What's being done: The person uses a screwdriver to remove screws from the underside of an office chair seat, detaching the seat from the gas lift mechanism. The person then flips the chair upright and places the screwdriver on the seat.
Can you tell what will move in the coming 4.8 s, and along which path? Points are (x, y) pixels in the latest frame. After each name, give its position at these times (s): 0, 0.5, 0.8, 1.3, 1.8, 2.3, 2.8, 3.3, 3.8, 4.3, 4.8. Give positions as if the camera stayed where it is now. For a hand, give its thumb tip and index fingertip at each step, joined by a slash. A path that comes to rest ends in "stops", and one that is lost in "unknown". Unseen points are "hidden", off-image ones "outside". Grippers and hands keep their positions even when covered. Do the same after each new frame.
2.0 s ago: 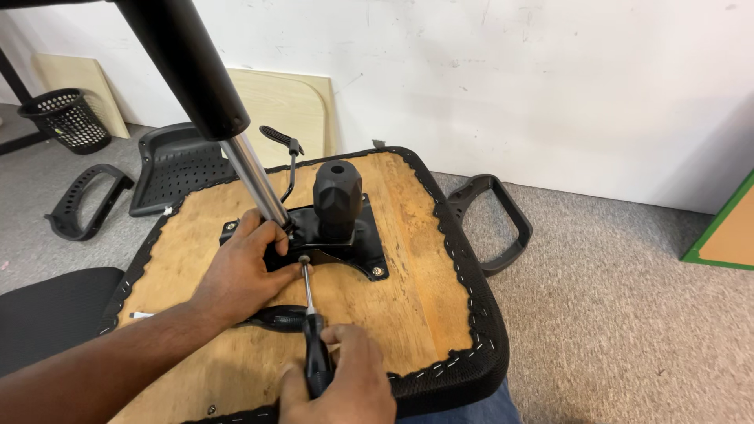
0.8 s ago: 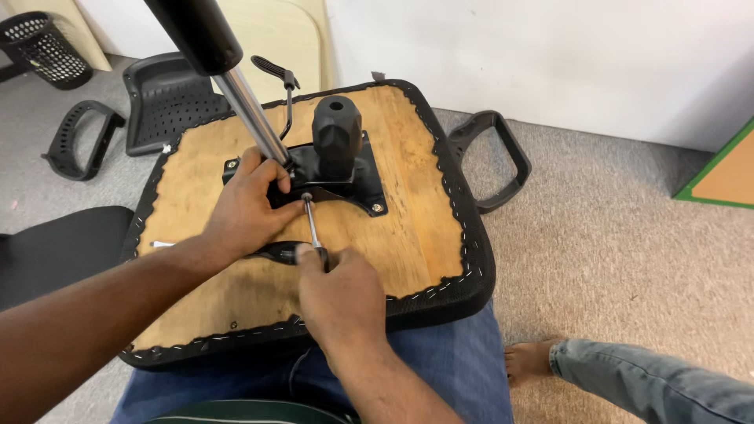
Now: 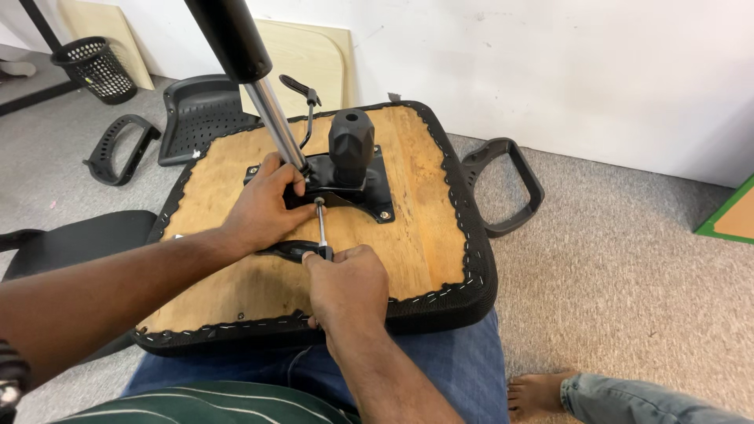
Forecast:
right hand: (306, 252)/(327, 267) (306, 255)/(327, 266) (311, 253)/(322, 278) (301, 261)/(323, 266) (304, 257)/(324, 279) (298, 258)/(325, 268) (304, 259)/(324, 278) (307, 253)/(350, 262) (311, 251)/(346, 255) (310, 250)/(320, 266) (311, 244)/(325, 253)

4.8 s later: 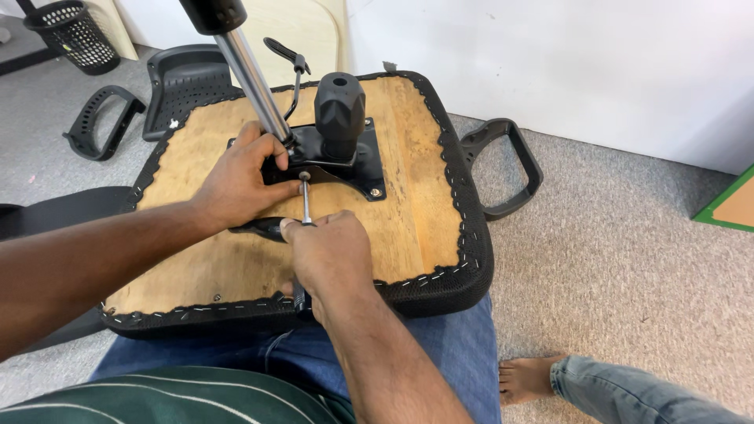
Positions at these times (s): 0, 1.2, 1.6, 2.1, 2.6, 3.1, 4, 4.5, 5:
black-handled screwdriver: (306, 236) (314, 252) (316, 249) (353, 178) (415, 103) (395, 15) outside outside outside
left hand: (300, 191)/(277, 167) (301, 187)/(276, 167) (299, 186)/(277, 166) (287, 151)/(269, 145) (351, 79)/(356, 69) (351, 77)/(361, 67) (348, 73)/(368, 91) stops
right hand: (286, 221)/(304, 231) (319, 218)/(306, 229) (326, 208)/(306, 236) (341, 200)/(376, 172) (399, 103)/(424, 74) outside outside outside outside

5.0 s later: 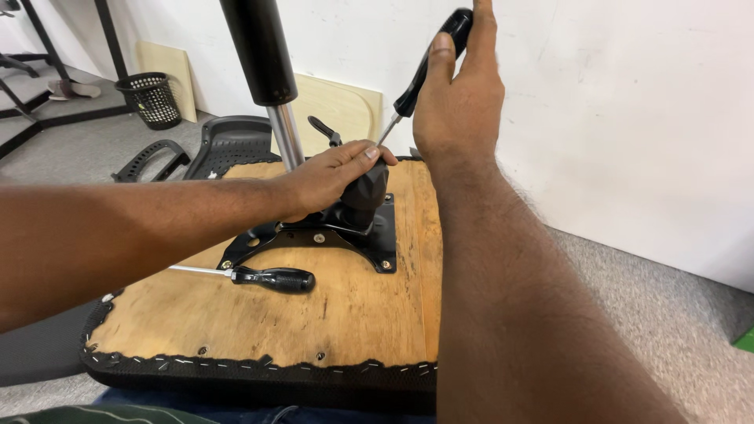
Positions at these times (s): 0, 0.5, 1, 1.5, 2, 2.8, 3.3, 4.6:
black-handled screwdriver: (419, 82) (421, 82) (409, 88) (431, 71) (435, 53) (426, 66) (414, 69) (434, 60)
right hand: (441, 36)/outside (443, 42)/outside (422, 43)/(445, 12) (413, 62)/(455, 16) (425, 23)/outside (436, 17)/outside (421, 51)/outside (419, 38)/outside

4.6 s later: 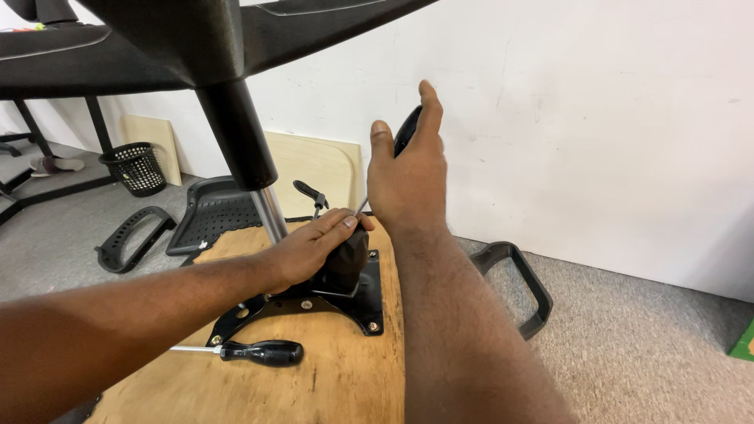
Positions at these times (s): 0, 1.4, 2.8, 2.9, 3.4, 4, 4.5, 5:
black-handled screwdriver: (401, 141) (387, 142) (389, 134) (382, 129) (396, 140) (392, 135) (392, 137) (377, 138)
right hand: (385, 125)/(428, 83) (378, 126)/(404, 100) (370, 128)/(411, 90) (364, 102)/(420, 38) (379, 145)/(416, 109) (382, 135)/(406, 97) (370, 135)/(412, 100) (373, 128)/(400, 73)

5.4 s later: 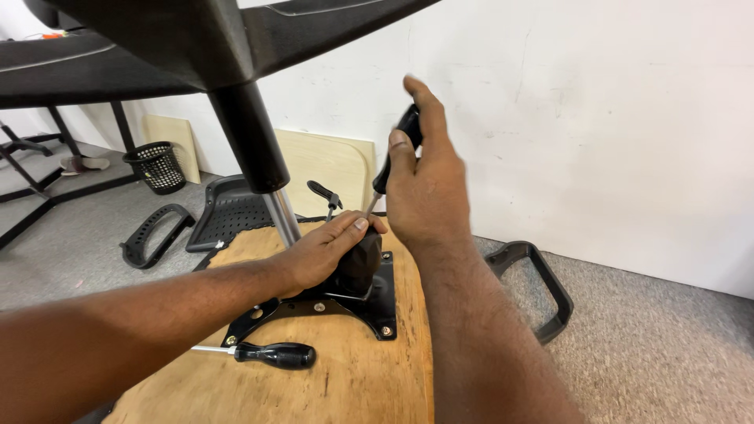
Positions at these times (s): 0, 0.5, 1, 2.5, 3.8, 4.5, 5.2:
black-handled screwdriver: (390, 163) (412, 166) (396, 156) (413, 145) (417, 138) (402, 165) (410, 149)
right hand: (399, 144)/(409, 101) (405, 141)/(441, 116) (400, 119)/(426, 65) (403, 133)/(442, 103) (401, 139)/(440, 112) (402, 140)/(430, 116) (395, 146)/(437, 112)

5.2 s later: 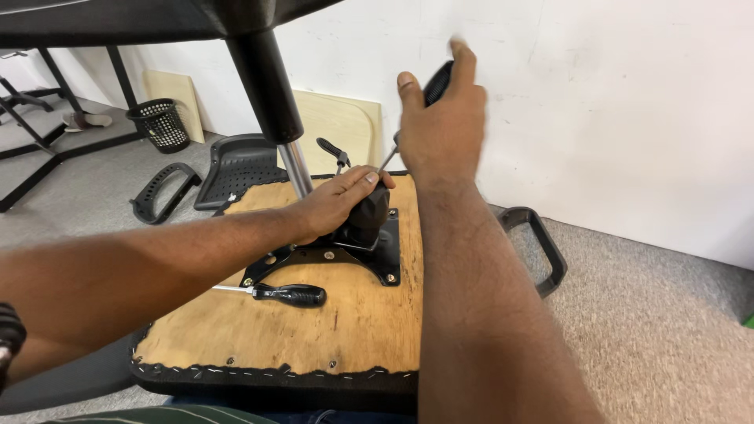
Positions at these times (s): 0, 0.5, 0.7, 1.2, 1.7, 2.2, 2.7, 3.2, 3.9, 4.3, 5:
black-handled screwdriver: (424, 104) (413, 115) (423, 113) (400, 123) (423, 125) (403, 124) (401, 124) (406, 122) (397, 115) (394, 44) (414, 54)
right hand: (410, 99)/(453, 68) (411, 100)/(446, 51) (409, 95)/(473, 50) (410, 93)/(425, 48) (418, 91)/(453, 61) (418, 108)/(451, 62) (411, 92)/(424, 34) (405, 101)/(435, 81) (411, 89)/(419, 40) (382, 21)/outside (404, 32)/outside

